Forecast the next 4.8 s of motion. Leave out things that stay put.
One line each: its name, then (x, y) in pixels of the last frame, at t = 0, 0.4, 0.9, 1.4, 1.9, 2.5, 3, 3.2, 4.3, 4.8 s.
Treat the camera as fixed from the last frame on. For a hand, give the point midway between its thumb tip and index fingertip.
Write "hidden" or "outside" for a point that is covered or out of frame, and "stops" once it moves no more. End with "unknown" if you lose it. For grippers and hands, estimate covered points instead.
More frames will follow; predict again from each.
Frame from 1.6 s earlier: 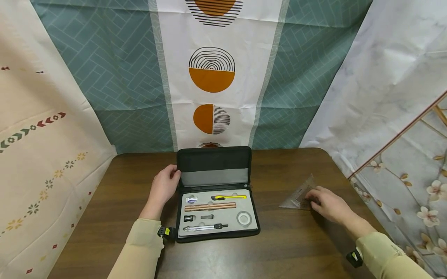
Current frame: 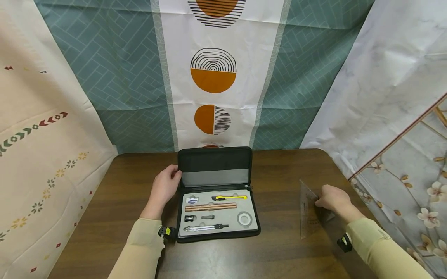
clear plastic triangle ruler: (308, 205) (309, 199) (317, 197) (316, 198) (313, 199) (309, 203) (306, 201) (302, 199) (290, 185) (277, 180)
right hand: (321, 203) (320, 203) (320, 203) (322, 200) (318, 194) (313, 186) (310, 183) (310, 184) (299, 178) (289, 171)

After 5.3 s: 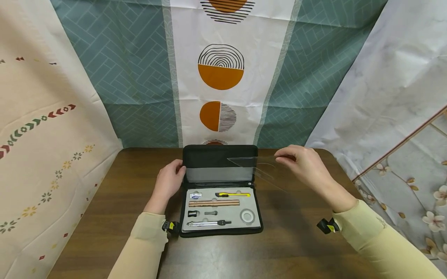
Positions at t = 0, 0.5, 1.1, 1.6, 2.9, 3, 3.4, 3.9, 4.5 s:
clear plastic triangle ruler: (264, 170) (242, 162) (231, 157) (231, 154) (222, 158) (222, 158) (220, 161) (219, 166) (220, 170)
right hand: (274, 159) (258, 154) (245, 150) (242, 146) (227, 148) (227, 147) (224, 150) (220, 156) (219, 162)

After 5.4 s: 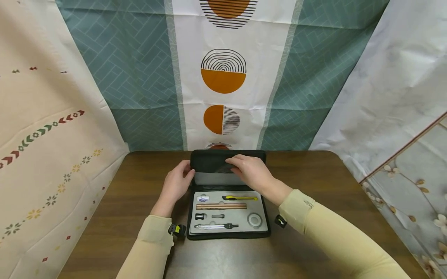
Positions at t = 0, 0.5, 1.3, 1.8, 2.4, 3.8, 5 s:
black zippered drafting set case: (228, 202) (229, 204) (231, 211) (232, 211) (232, 211) (230, 206) (231, 206)
left hand: (191, 167) (190, 170) (189, 190) (191, 208) (194, 223) (239, 224) (240, 225)
right hand: (227, 166) (240, 175) (264, 213) (271, 222) (261, 225) (261, 221) (263, 185)

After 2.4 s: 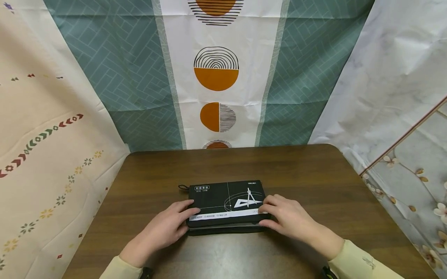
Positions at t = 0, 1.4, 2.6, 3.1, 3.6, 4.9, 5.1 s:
left hand: (191, 219) (236, 220) stops
right hand: (257, 220) (258, 216) (261, 180) (260, 181) (259, 180) (264, 188) (265, 188)

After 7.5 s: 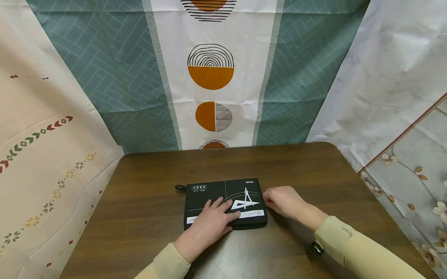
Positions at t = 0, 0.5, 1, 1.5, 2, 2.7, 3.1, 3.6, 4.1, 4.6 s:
left hand: (234, 222) (234, 222) (234, 222) (234, 222) (236, 220) (222, 233) (216, 235) (223, 232) stops
right hand: (267, 205) (268, 213) (270, 220) (271, 224) (270, 218) (266, 199) (263, 189) (262, 181) (263, 183) (263, 187)

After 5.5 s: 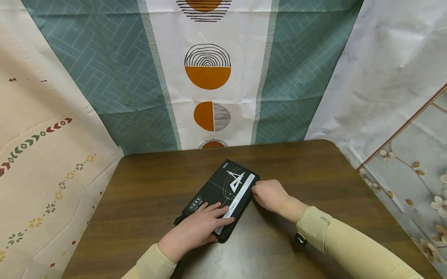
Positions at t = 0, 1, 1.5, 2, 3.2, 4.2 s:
right hand: (254, 197) (249, 207) (245, 213) (242, 218) (231, 243) (245, 231)

